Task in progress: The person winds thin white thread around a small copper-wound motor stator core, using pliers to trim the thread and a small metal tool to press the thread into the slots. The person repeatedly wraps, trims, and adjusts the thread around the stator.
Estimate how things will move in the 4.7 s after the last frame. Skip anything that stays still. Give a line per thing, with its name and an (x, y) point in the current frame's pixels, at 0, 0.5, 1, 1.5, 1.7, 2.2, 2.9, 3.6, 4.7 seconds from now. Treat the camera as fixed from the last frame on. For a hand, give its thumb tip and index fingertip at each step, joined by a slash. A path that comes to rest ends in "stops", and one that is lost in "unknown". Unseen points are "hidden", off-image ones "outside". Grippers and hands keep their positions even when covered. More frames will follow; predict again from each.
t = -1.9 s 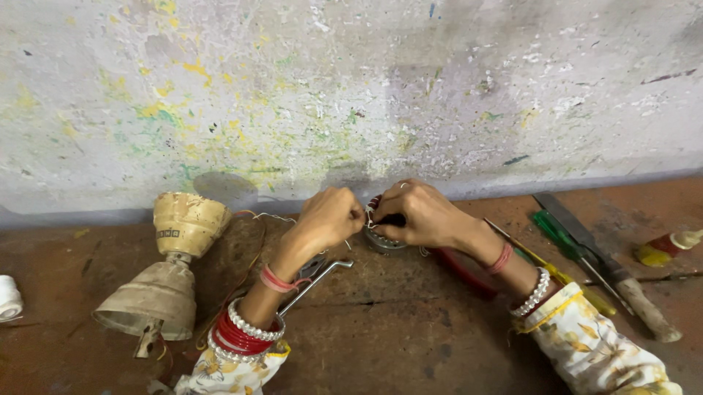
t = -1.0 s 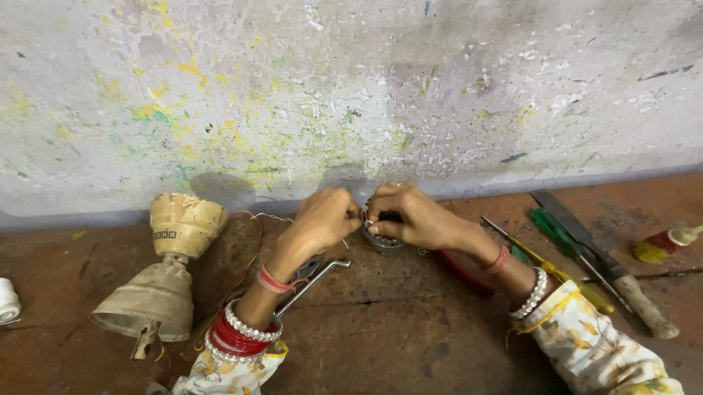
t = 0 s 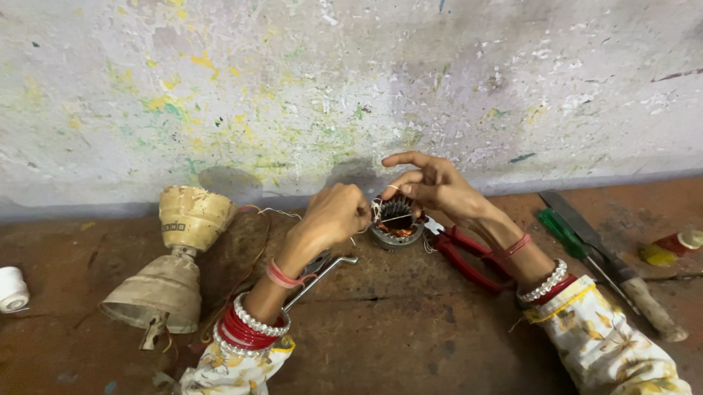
thin white thread: (389, 218) (389, 219) (403, 204) (403, 204) (404, 206) (386, 214) (381, 222) (370, 211) (380, 217)
left hand: (363, 221)/(366, 222) (363, 222)/(368, 222) (362, 222)/(369, 218) (370, 225)/(378, 223) (371, 220)/(374, 224) (344, 201)/(349, 203) (364, 220)/(366, 224) (356, 211)/(361, 211) (370, 218)/(375, 209)
right hand: (407, 192)/(388, 166) (405, 190)/(390, 170) (433, 157)/(422, 142) (431, 164)/(428, 145) (426, 165)/(423, 150) (429, 168)/(411, 151) (394, 222)/(389, 218) (377, 224)/(382, 214) (391, 209)/(396, 206)

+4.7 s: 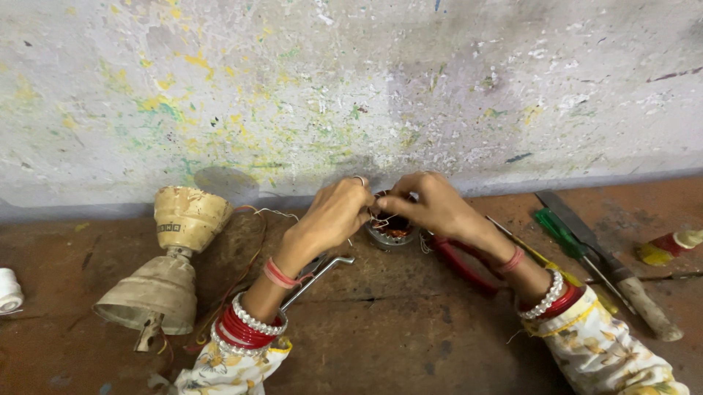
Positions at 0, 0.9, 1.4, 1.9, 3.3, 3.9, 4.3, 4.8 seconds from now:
red-handled pliers: (459, 257) (459, 257) (459, 257) (459, 257) (487, 175) (422, 183) (418, 186) (416, 188)
thin white thread: (377, 217) (392, 209) (388, 190) (332, 206) (366, 216) stops
left hand: (366, 218)/(372, 209) (381, 215)/(380, 209) (373, 186)/(377, 192) (310, 159)/(312, 165) (364, 219)/(365, 218) (357, 220)/(358, 221) stops
right hand: (388, 209)/(393, 206) (406, 178)/(398, 185) (412, 183)/(406, 196) (429, 183)/(432, 181) (483, 193)/(479, 181) (432, 168)/(417, 157) (429, 169)/(410, 157) (423, 176)/(410, 166)

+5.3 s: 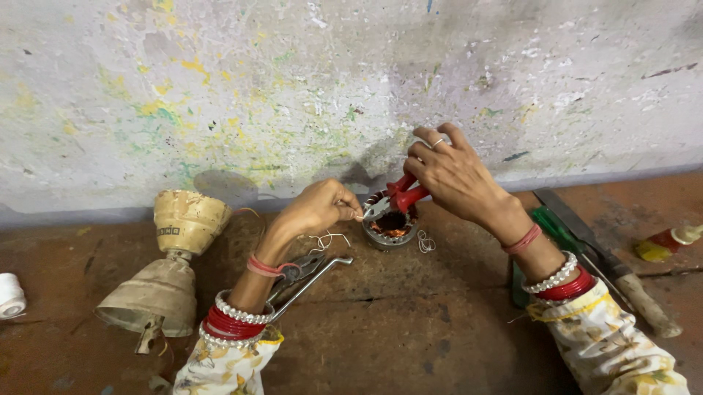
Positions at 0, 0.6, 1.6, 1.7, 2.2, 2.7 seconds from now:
right hand: (416, 168)/(413, 163) (425, 196)/(426, 187) (415, 173)/(407, 164) (415, 173)/(411, 167) (420, 188)/(419, 171) (429, 190)/(422, 171)

